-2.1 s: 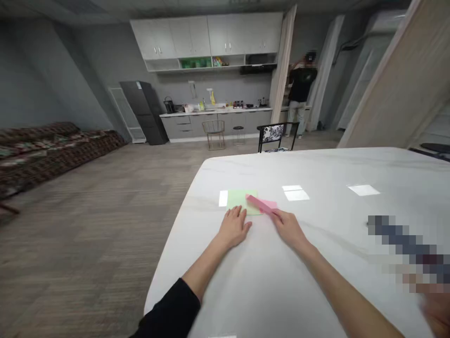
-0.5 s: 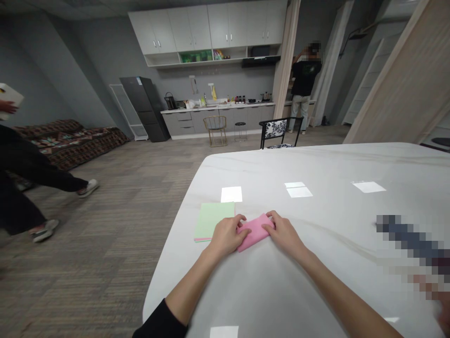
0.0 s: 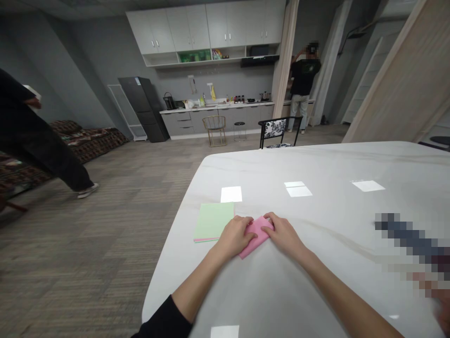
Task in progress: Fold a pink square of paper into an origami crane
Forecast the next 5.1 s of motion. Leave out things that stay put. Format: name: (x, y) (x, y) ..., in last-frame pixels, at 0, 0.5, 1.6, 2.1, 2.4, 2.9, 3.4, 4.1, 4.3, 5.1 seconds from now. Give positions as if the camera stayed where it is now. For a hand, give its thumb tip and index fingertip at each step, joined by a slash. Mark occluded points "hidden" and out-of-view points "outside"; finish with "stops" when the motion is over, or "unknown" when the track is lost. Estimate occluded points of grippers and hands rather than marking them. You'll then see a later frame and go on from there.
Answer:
pink paper sheet: (257, 236) (259, 245) (258, 239) (258, 233) (261, 238) (259, 239) (259, 239) (264, 265) (266, 265) (262, 238)
left hand: (255, 235)/(255, 225) (258, 240)/(255, 224) (252, 233)/(251, 226) (254, 214)/(256, 214) (257, 217)/(259, 217) (255, 217)/(258, 216) (255, 217)/(259, 217) (258, 224)/(258, 228) (256, 223)/(255, 228) (263, 232)/(264, 230)
right hand: (265, 226)/(263, 220) (266, 228)/(271, 226) unknown

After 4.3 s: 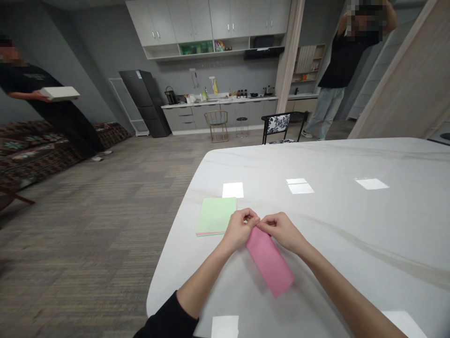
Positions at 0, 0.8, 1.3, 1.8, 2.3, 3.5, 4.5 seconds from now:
pink paper sheet: (269, 259) (265, 232) (264, 231) (263, 231) (264, 234) (258, 252) (262, 225)
left hand: (259, 218)/(258, 222) (266, 227)/(267, 225) (260, 215)/(264, 210) (259, 214)/(263, 209) (258, 213)/(264, 211) (266, 226)/(259, 239) (249, 210)/(248, 217)
right hand: (258, 223)/(271, 236) (269, 217)/(272, 203) (269, 210)/(270, 209) (270, 209)/(269, 214) (270, 209)/(268, 214) (264, 218)/(263, 224) (280, 207)/(279, 213)

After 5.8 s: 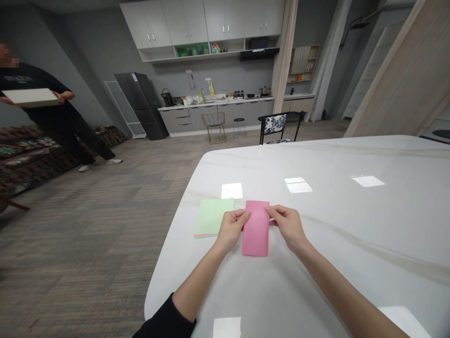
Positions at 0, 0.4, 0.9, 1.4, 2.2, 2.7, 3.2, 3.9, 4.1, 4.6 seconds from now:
pink paper sheet: (256, 228) (257, 229) (257, 244) (253, 231) (251, 234) (258, 224) (257, 229) (254, 217) stops
left hand: (251, 212)/(252, 223) (252, 212)/(252, 224) (262, 212)/(262, 213) (251, 200)/(248, 204) (251, 219)/(252, 229) (249, 209)/(256, 216) (247, 207)/(253, 215) (252, 213)/(258, 212) (250, 212)/(255, 210) (251, 213)/(255, 210)
right hand: (267, 207)/(264, 213) (267, 208)/(265, 215) (261, 214)/(263, 226) (258, 218)/(261, 230) (265, 209)/(265, 213) (265, 209)/(266, 213) (264, 211)/(265, 214) (263, 213)/(262, 216) stops

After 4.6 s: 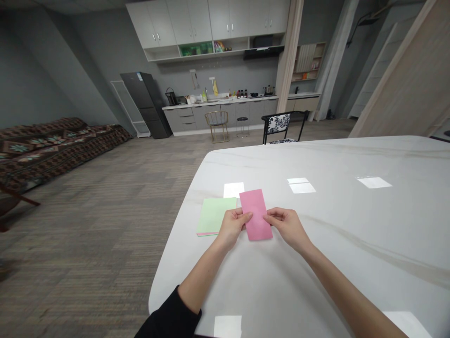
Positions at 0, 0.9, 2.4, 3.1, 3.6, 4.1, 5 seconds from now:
pink paper sheet: (256, 215) (258, 209) (250, 205) (253, 203) (259, 214) (251, 225) (255, 237)
left hand: (253, 213)/(257, 210) (250, 212)/(253, 212) (251, 212)/(252, 212) (245, 209)/(250, 211) (252, 216)/(257, 224) (246, 208)/(251, 213) (254, 209)/(255, 211)
right hand: (264, 216)/(264, 219) (274, 206)/(270, 207) (255, 212)/(255, 218) (258, 211)/(259, 215) (270, 204)/(273, 215) (264, 209)/(259, 213) (261, 211)/(261, 220)

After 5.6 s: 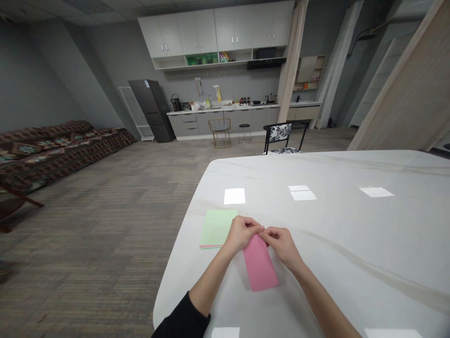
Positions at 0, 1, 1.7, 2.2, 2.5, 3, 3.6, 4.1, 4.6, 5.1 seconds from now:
pink paper sheet: (259, 260) (258, 240) (261, 242) (260, 244) (258, 245) (256, 250) (255, 246) (264, 253) (266, 241) (267, 245)
left hand: (263, 228)/(263, 231) (259, 232)/(261, 244) (255, 227)/(264, 234) (254, 227)/(258, 238) (253, 225)/(258, 237) (256, 229)/(256, 238) (247, 221)/(245, 235) (252, 232)/(250, 240) (255, 246)/(248, 251) (265, 250)/(268, 253)
right hand: (260, 233)/(263, 244) (269, 226)/(269, 231) (269, 225)/(269, 228) (268, 226)/(267, 229) (266, 228)/(266, 229) (262, 231)/(263, 234) (261, 233)/(262, 237) (263, 236)/(264, 242) (275, 223)/(275, 225) (272, 225)/(273, 229)

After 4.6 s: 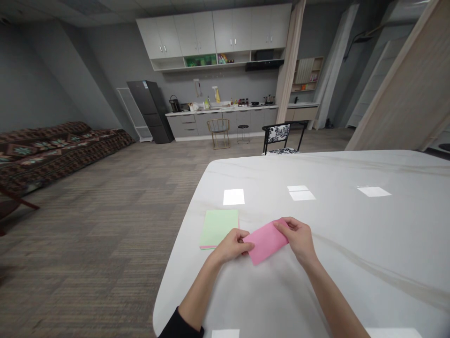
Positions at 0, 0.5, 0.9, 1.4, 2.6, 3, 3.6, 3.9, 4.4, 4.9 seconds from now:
pink paper sheet: (267, 240) (268, 245) (268, 246) (265, 235) (264, 245) (263, 249) (261, 237) (264, 227) (260, 232) (261, 239)
left hand: (256, 246)/(249, 251) (266, 249)/(269, 253) (267, 249)/(270, 255) (264, 240)/(268, 244) (262, 256)/(267, 251) (258, 244)/(263, 230) (252, 239)/(261, 234) (251, 228)/(253, 222) (261, 225)/(257, 232) (261, 225)/(256, 231)
right hand: (275, 222)/(276, 224) (273, 225)/(274, 228) (273, 224)/(275, 228) (267, 228)/(267, 233) (274, 243)/(268, 246) (278, 254)/(266, 251) (268, 250)/(265, 250) (272, 235)/(269, 235) (260, 236)/(259, 232) (261, 231)/(258, 231)

